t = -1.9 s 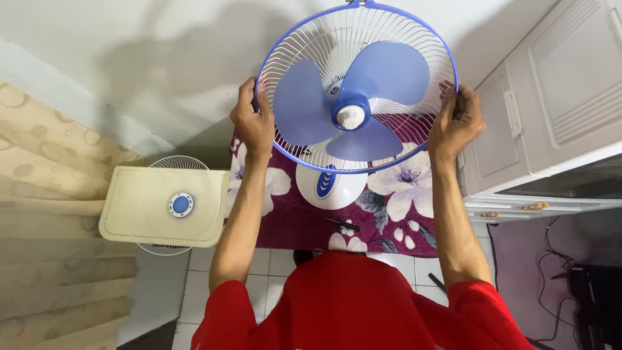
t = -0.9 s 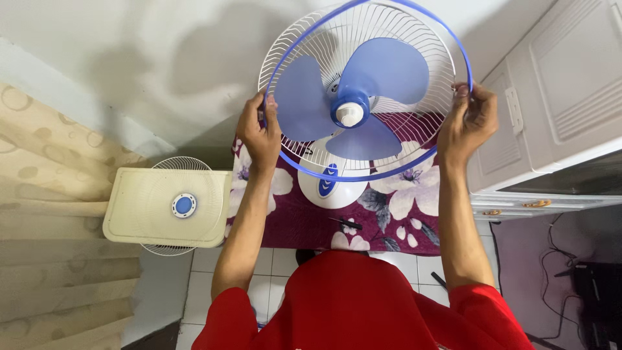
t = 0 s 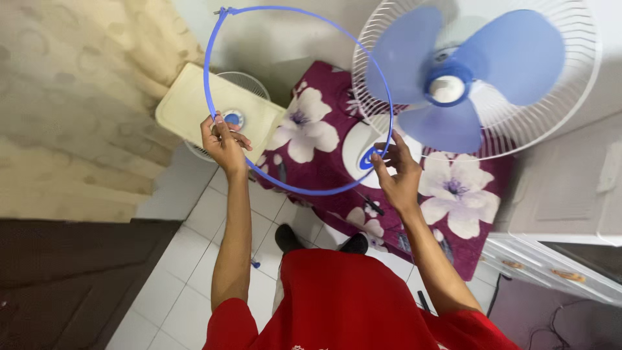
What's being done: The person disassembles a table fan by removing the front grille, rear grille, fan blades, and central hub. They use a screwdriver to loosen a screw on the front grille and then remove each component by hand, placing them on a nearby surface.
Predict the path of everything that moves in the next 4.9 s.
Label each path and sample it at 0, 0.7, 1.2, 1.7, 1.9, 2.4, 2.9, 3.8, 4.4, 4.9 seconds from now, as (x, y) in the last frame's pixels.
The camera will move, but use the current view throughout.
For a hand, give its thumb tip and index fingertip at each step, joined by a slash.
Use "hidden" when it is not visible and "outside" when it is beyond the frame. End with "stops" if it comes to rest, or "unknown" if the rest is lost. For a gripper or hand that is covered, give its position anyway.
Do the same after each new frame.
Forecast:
blue plastic grille rim ring: (298, 100) (204, 116) (220, 114) (222, 114) (220, 116) stops
left hand: (219, 117)/(222, 113) (151, 141)/(156, 139) (183, 139)/(175, 135) (187, 140)/(184, 136) (188, 139)/(186, 137) (188, 138)/(190, 140) (187, 140)/(174, 130) (250, 147)/(247, 110) (377, 101)/(379, 65) (365, 47)/(354, 10)
right hand: (375, 157)/(392, 131) (257, 155)/(266, 150) (264, 137)/(269, 133) (264, 135)/(265, 131) (262, 133)/(262, 132) (256, 132)/(261, 129) (257, 135)/(264, 131) (275, 151)/(289, 118) (466, 145)/(496, 129) (530, 129)/(537, 118)

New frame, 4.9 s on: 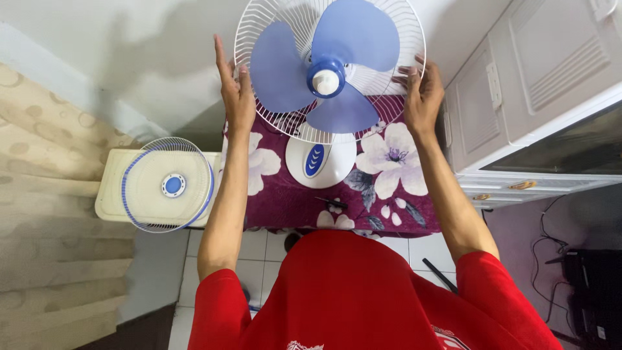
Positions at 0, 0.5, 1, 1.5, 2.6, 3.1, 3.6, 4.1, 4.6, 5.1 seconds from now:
white blade cap nut: (326, 82) (326, 82) (326, 82) (326, 82) (326, 82) (326, 82) (332, 69) stops
blue three-blade fan propeller: (327, 72) (327, 72) (327, 72) (327, 72) (327, 72) (327, 72) (333, 60) stops
left hand: (244, 65)/(216, 38) (245, 85)/(231, 55) (244, 64)/(233, 32) (258, 73)/(229, 46) (265, 92)/(237, 74) (311, 85)/(306, 64) (317, 96)/(313, 63) (325, 98)/(313, 73) (322, 105)/(315, 76) (304, 94)/(292, 85)
right hand: (412, 68)/(413, 56) (412, 35)/(404, 33) (412, 55)/(405, 53) (417, 57)/(413, 52) (415, 85)/(420, 77) (337, 85)/(357, 72) (323, 79)/(336, 63) (333, 85)/(337, 65) (323, 89)/(343, 80) (334, 97)/(351, 80)

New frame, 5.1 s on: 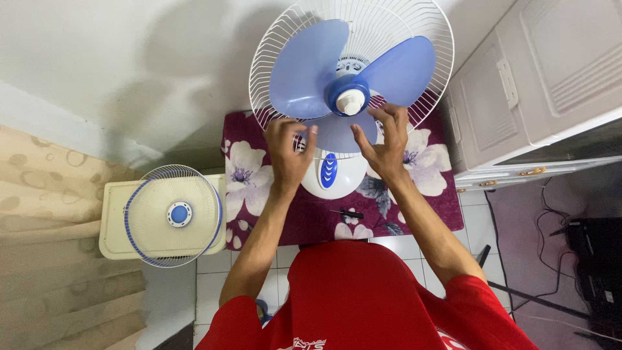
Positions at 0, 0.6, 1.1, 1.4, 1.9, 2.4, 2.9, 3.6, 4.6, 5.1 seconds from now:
left hand: (319, 125)/(306, 118) (292, 102)/(266, 77) (290, 105)/(264, 81) (289, 106)/(264, 82) (286, 107)/(260, 83) (345, 123)/(337, 102) (347, 117)/(337, 96) (348, 124)/(331, 108) (311, 120)/(285, 95) (298, 112)/(270, 90)
right hand: (351, 128)/(369, 110) (341, 125)/(359, 100) (337, 123)/(354, 113) (340, 118)/(355, 97) (337, 129)/(351, 109) (360, 118)/(369, 101) (394, 97)/(418, 85) (367, 120)/(374, 117) (347, 121)/(360, 91) (345, 120)/(357, 93)

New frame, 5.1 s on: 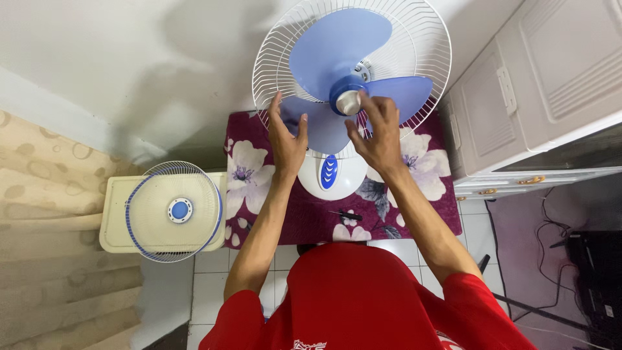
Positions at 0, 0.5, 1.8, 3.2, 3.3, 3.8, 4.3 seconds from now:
white blade cap nut: (349, 103) (351, 106) (345, 164) (234, 225) (232, 220) (233, 211) hidden
blue three-blade fan propeller: (348, 94) (349, 93) (348, 120) stops
left hand: (305, 115)/(278, 93) (300, 120)/(270, 97) (343, 170)/(343, 154) (238, 229)/(231, 222) (237, 225)/(229, 217) (239, 219)/(233, 211) (238, 211)/(233, 201)
right hand: (351, 124)/(363, 98) (345, 121)/(359, 102) (344, 176)/(355, 157) (238, 232)/(241, 221) (237, 226)/(240, 216) (237, 218)/(238, 209) (259, 214)/(262, 205)

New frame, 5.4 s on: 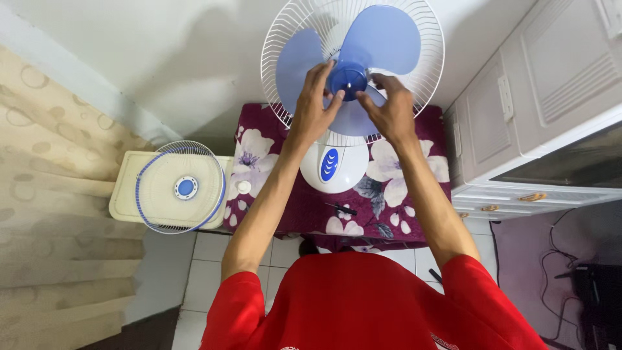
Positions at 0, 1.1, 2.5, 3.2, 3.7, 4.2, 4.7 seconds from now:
blue three-blade fan propeller: (348, 80) (352, 81) (348, 78) (349, 83) (346, 84) (346, 99) (331, 108)
left hand: (342, 91)/(333, 60) (342, 90)/(337, 58) (327, 92)/(311, 73) (349, 91)/(312, 56) (347, 89)/(299, 56) (334, 99)/(315, 68) (276, 133)/(263, 120)
right hand: (359, 95)/(373, 76) (346, 87)/(367, 68) (346, 111)/(354, 114) (380, 68)/(388, 64) (376, 74)/(386, 70) (378, 90)/(388, 87) (368, 106)/(373, 107)

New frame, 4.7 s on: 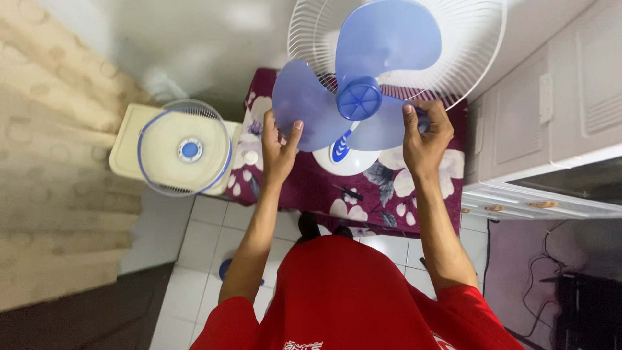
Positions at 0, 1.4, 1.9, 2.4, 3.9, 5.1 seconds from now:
blue three-blade fan propeller: (359, 99) (156, 173) (168, 168) (170, 158) stops
left hand: (301, 122)/(287, 105) (143, 208)/(128, 202) (156, 196)/(143, 194) (158, 194)/(143, 189) (280, 74)/(268, 43) (271, 56)/(269, 30)
right hand: (405, 105)/(410, 106) (189, 174)/(194, 167) (199, 166)/(203, 156) (194, 174)/(198, 163) (422, 108)/(439, 96) (344, 60)/(369, 30)

